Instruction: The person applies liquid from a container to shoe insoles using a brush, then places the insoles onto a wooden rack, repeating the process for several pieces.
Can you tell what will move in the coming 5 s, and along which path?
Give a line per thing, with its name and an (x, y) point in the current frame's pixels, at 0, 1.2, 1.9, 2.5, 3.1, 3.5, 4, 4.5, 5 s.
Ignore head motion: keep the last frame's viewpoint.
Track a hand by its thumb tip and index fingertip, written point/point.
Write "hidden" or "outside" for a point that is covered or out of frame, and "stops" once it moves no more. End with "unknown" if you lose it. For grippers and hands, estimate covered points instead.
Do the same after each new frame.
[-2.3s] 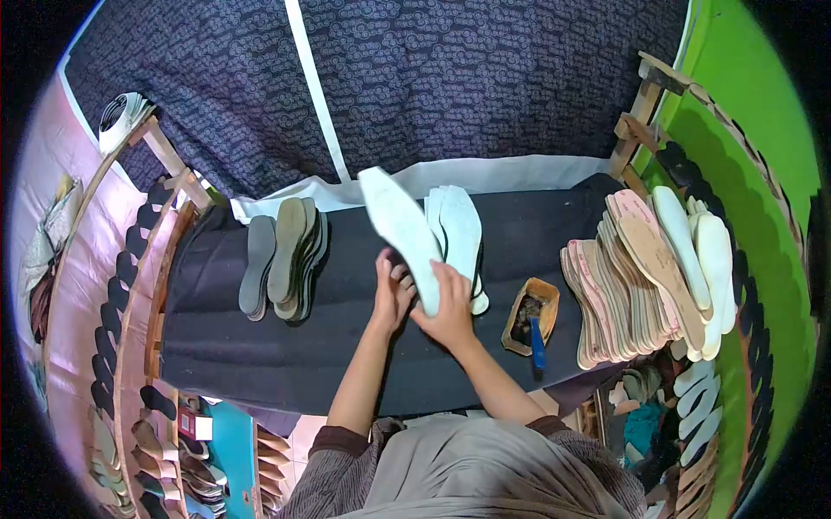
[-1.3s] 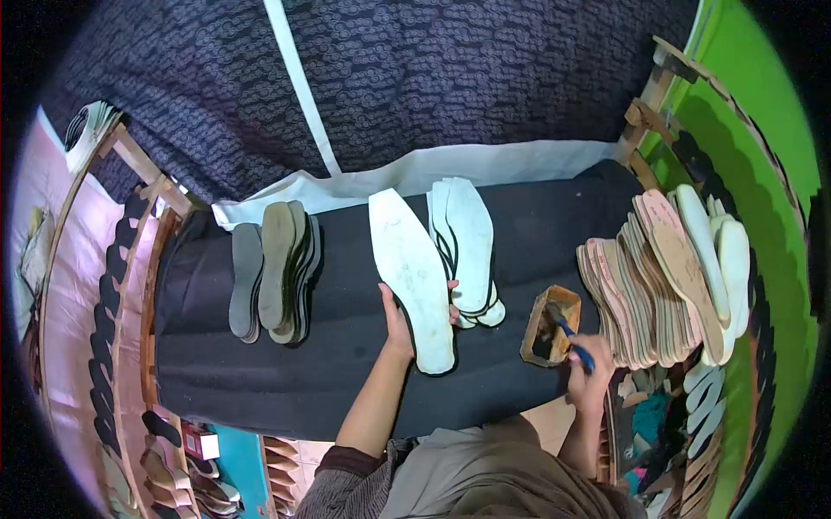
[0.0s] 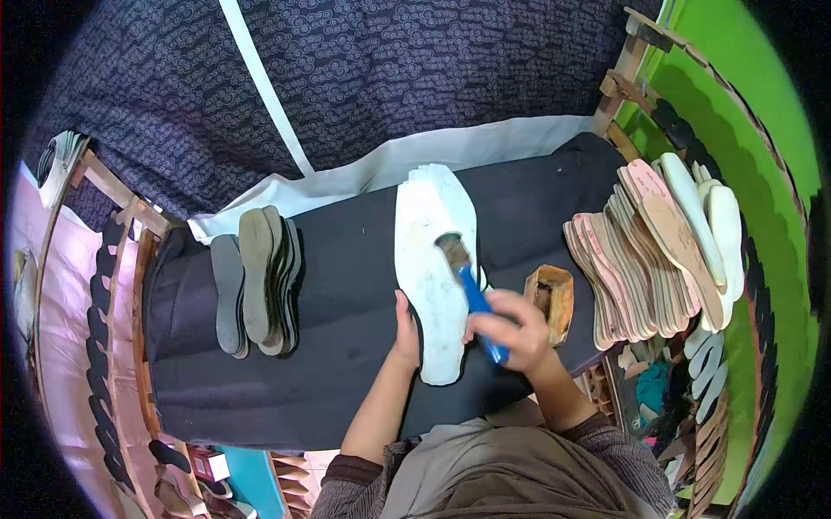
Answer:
blue-handled brush: (471, 296) (456, 381) (573, 328) (541, 325) stops
white insole with black edge: (432, 279) (397, 282) (394, 287) (426, 290) (611, 470) (707, 510) hidden hidden hidden
left hand: (388, 289)/(456, 284) (356, 288)/(428, 270) (355, 287)/(416, 264) (391, 294)/(457, 287) (594, 493)/(638, 477) (647, 513)/(647, 514) (671, 490)/(668, 491) (707, 438)/(704, 440) (689, 457)/(686, 460)
right hand: (476, 332)/(469, 319) (479, 408)/(465, 400) (584, 356)/(582, 340) (553, 434)/(561, 415) outside outside unknown

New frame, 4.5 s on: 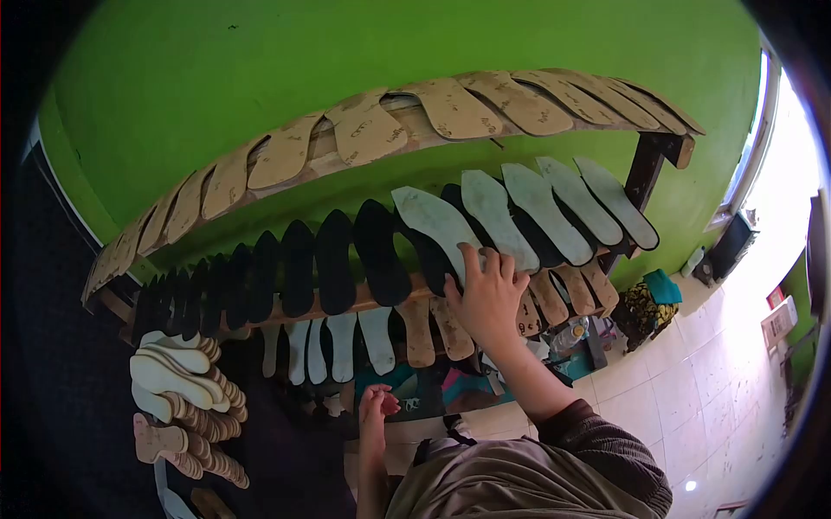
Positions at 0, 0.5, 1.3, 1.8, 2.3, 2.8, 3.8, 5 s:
blue-handled brush: (215, 517) (215, 517) (215, 517) (215, 517) (208, 508) (200, 498) stops
white insole with black edge: (443, 230) (443, 243) (401, 274) (401, 274) hidden hidden hidden hidden
white insole with black edge: (185, 515) (185, 515) (185, 515) (185, 515) (185, 515) (178, 517) (165, 517) outside
left hand: (380, 391)/(388, 388) (385, 431)/(396, 428) outside outside outside outside outside outside
right hand: (454, 278)/(469, 244) (456, 301)/(465, 273) outside outside outside/(189, 518) (179, 507)/(178, 503) stops

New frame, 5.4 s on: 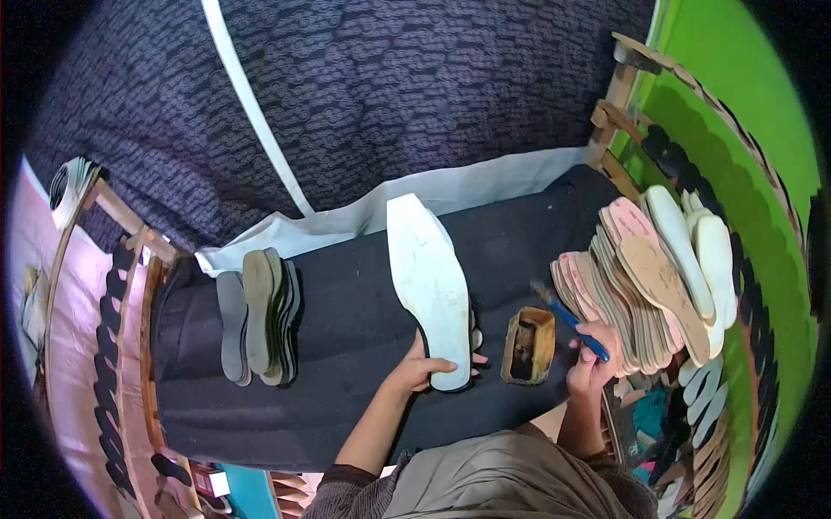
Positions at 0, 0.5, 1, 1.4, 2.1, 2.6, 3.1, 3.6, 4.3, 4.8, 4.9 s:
blue-handled brush: (569, 319) (468, 313) (459, 348) (482, 324) (450, 375) (455, 378) (498, 377) (530, 354) (535, 366) (538, 374) (538, 374)
white insole with black edge: (431, 291) (452, 297) (438, 292) (431, 290) (403, 290) (380, 289) (374, 293) (400, 298) (578, 404) (681, 489) (695, 496)
left hand: (454, 370)/(458, 315) (460, 377)/(457, 323) (453, 376)/(444, 319) (452, 374)/(446, 313) (384, 317)/(447, 307) (367, 315)/(409, 291) (360, 314)/(397, 288) (383, 317)/(419, 293) (541, 441)/(589, 436) (670, 502)/(670, 504) (685, 505)/(685, 503)
right hand: (582, 337)/(577, 327) (481, 368)/(472, 350) (481, 395)/(469, 388) (494, 375)/(487, 358) (478, 413)/(461, 407) (480, 413)/(467, 406) (526, 406)/(515, 393) (542, 388)/(535, 377) outside/(597, 513) outside outside

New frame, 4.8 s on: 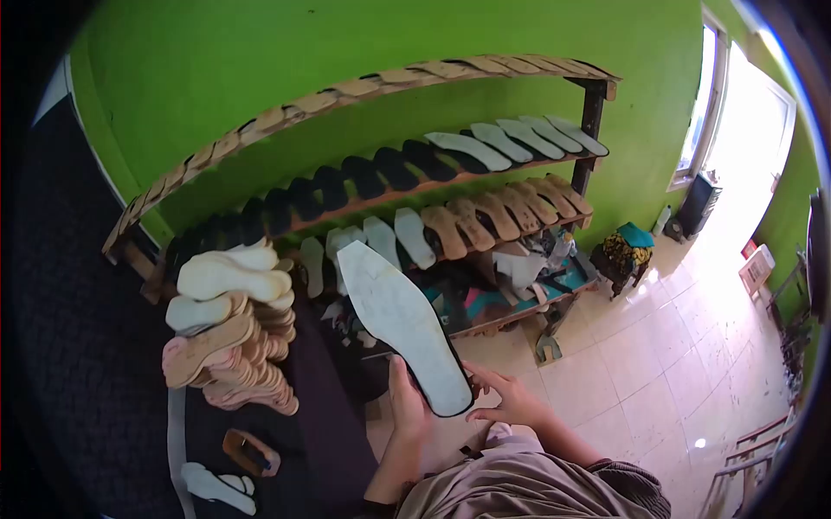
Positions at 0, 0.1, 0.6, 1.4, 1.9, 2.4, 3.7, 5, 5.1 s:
blue-handled brush: (255, 455) (255, 455) (255, 455) (255, 455) (255, 455) (255, 455) (255, 455) (199, 466) (199, 464)
white insole with black edge: (405, 327) (428, 299) (452, 208) (431, 156) stops
white insole with black edge: (218, 489) (218, 489) (218, 489) (218, 489) (218, 489) (218, 489) (218, 485) (225, 470) (225, 471)
left hand: (392, 358)/(415, 343) (416, 327)/(434, 312) (490, 246)/(461, 224) (445, 167)/(431, 157) (458, 184)/(448, 169) (443, 331)/(440, 324) (234, 494)/(227, 505) (232, 488)/(225, 481) (232, 488)/(225, 481)
right hand: (466, 418)/(463, 363) (484, 384)/(482, 334) (507, 261)/(507, 231) (456, 183)/(459, 161) (476, 205)/(474, 184) (484, 291)/(480, 286) (259, 476)/(232, 457) (213, 478)/(199, 480) (214, 478)/(198, 480)

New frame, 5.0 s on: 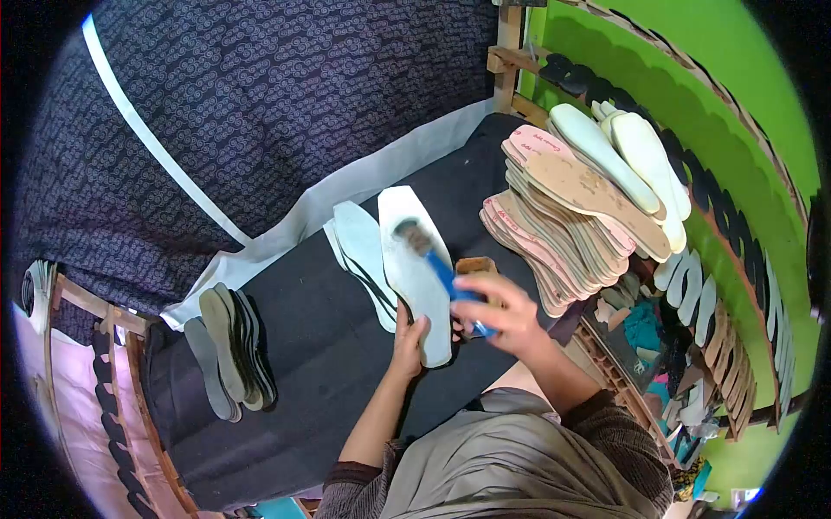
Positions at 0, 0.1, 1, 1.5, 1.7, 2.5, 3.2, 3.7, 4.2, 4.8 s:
blue-handled brush: (443, 272) (445, 270) (430, 344) (436, 362) (441, 359) (488, 309) (493, 316) stops
white insole with black edge: (417, 275) (414, 274) (384, 271) (359, 271) (350, 273) (357, 276) (397, 297) (667, 373) (748, 330) (768, 281)
left hand: (427, 315)/(411, 289) (426, 315)/(410, 288) (378, 308)/(413, 288) (363, 307)/(390, 285) (352, 305)/(391, 285) (353, 303)/(389, 282) (380, 324)/(423, 298) (639, 402)/(665, 409) (736, 352)/(736, 349) (766, 295)/(763, 283)
right hand: (465, 316)/(454, 306) (464, 315)/(451, 305) (461, 379)/(446, 377) (469, 392)/(449, 388) (471, 384)/(452, 378) (505, 331)/(491, 320) (544, 453)/(548, 444) (608, 476)/(631, 462) (713, 412)/(731, 399) (765, 321)/(774, 313)

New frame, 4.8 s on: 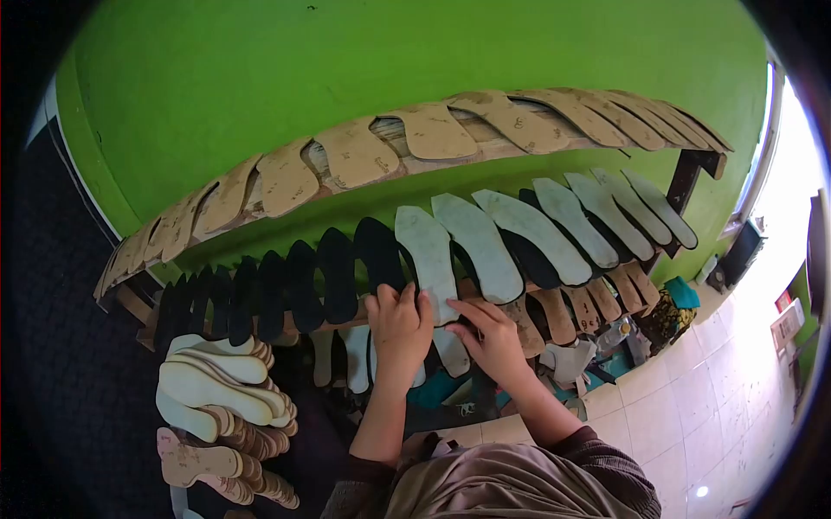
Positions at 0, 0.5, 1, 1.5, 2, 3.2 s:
left hand: (424, 297)/(412, 286) (429, 341)/(415, 316) (387, 496)/(370, 485) outside outside outside
right hand: (450, 329)/(455, 302) (473, 344)/(467, 319) (450, 441)/(441, 438) outside outside outside

